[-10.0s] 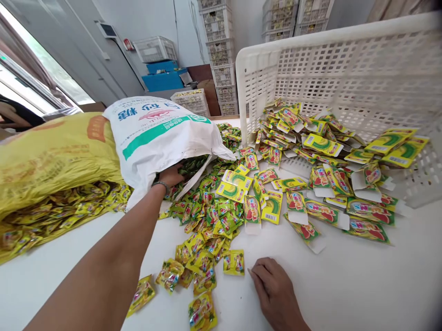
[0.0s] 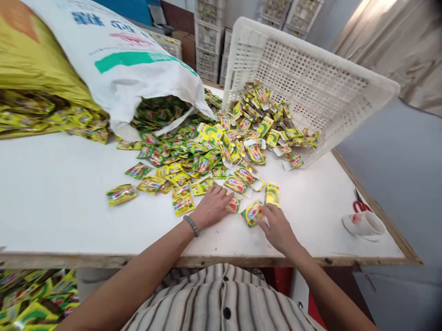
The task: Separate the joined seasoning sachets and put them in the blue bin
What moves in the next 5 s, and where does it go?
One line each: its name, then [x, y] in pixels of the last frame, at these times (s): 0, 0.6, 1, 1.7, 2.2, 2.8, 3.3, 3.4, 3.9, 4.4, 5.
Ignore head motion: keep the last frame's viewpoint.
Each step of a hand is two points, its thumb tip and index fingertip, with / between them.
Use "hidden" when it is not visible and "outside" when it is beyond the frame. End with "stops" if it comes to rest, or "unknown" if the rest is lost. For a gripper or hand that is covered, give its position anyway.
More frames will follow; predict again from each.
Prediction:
small yellow-green carton: [231, 203] [177, 212] [172, 195] [178, 209] [178, 207] [175, 204] [183, 190] [182, 193] [185, 193] [187, 196] [184, 204]
small yellow-green carton: [253, 213] [240, 205] stops
green seasoning sachet: hidden [206, 180] [210, 182] [199, 190] [191, 191] hidden hidden hidden hidden hidden hidden
left hand: [234, 212]/[233, 197] [181, 211]/[173, 206] [172, 189]/[170, 185] [181, 199]/[186, 197] [181, 198]/[183, 195] [179, 193]/[180, 189] [185, 186]/[179, 174] [187, 189]/[181, 176] [190, 191]/[186, 178] [192, 195]/[190, 184] [191, 194]/[183, 185]
right hand: [258, 220]/[255, 214] [203, 184]/[210, 181] [201, 179]/[207, 181] [190, 189]/[197, 189] [190, 190]/[194, 194] [185, 191]/[183, 191] [189, 187]/[188, 184] [189, 188]/[187, 190] [193, 186]/[195, 182] [192, 188]/[197, 177] [189, 190]/[190, 192]

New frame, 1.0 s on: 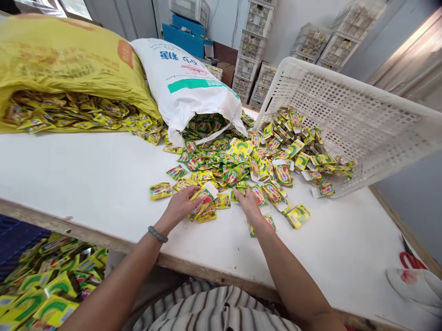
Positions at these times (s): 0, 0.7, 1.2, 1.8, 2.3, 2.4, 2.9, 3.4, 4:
small yellow-green carton: [202, 200] [207, 215] [207, 213] [207, 209] [215, 197] [214, 200] [217, 201] [217, 204] [215, 212]
green seasoning sachet: [238, 194] [230, 200] [221, 200] hidden hidden hidden hidden hidden hidden
left hand: [206, 195]/[202, 190] [214, 205]/[215, 204] [214, 205]/[214, 202] [214, 199]/[213, 196] [221, 194]/[214, 181] [222, 197]/[215, 183] [224, 199]/[219, 186] [224, 204]/[222, 193] [225, 203]/[216, 192]
right hand: [231, 190]/[234, 193] [223, 198]/[227, 199] [220, 199]/[223, 203] [218, 199]/[215, 198] [223, 196]/[221, 193] [222, 197]/[219, 199] [227, 195]/[227, 192] [225, 198]/[228, 187] [223, 198]/[222, 200]

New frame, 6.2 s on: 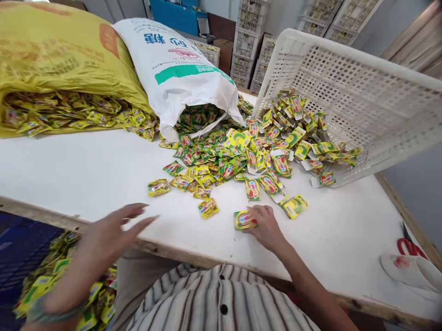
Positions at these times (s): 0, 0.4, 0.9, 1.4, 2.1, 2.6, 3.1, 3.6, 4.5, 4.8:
small yellow-green carton: [245, 220] [203, 223] [187, 218] [183, 228] [178, 221] [187, 224] [192, 220] [192, 218] [195, 224] [194, 226]
green seasoning sachet: hidden hidden [211, 192] [202, 209] [195, 202] hidden hidden hidden hidden hidden
yellow seasoning sachet: hidden hidden hidden hidden [215, 193] [204, 203] [204, 200] hidden hidden hidden
right hand: [245, 228]/[245, 208] [229, 199]/[223, 188] [218, 196]/[215, 188] [202, 207]/[199, 201] [212, 195]/[220, 197] [200, 200]/[212, 204] [205, 200]/[205, 203] [205, 208]/[204, 206] [204, 206]/[202, 205] [209, 211]/[203, 205]

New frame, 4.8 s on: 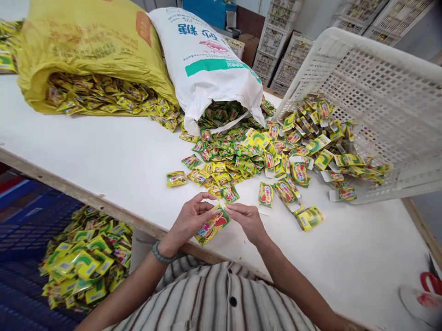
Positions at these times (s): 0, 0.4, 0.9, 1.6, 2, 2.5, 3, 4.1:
small yellow-green carton: [266, 194] [266, 194] [264, 192] [195, 212] [205, 213] [198, 218] [185, 214] [208, 222]
green seasoning sachet: [230, 194] [230, 194] [230, 194] [228, 198] [223, 199] [215, 199] [199, 196] hidden
yellow seasoning sachet: hidden hidden hidden hidden hidden hidden [214, 189] [223, 211]
left hand: [221, 210]/[215, 200] [219, 203]/[214, 195] [161, 215]/[155, 202] [199, 202]/[198, 201] [208, 203]/[208, 197] [210, 209]/[210, 204] [195, 203]/[191, 198] [218, 220]/[221, 209]
right hand: [226, 212]/[221, 204] [215, 223]/[215, 202] [259, 198]/[264, 188] [228, 197]/[230, 193] [220, 194]/[225, 194] [216, 196]/[222, 200] [218, 198]/[210, 189] [223, 213]/[221, 210]

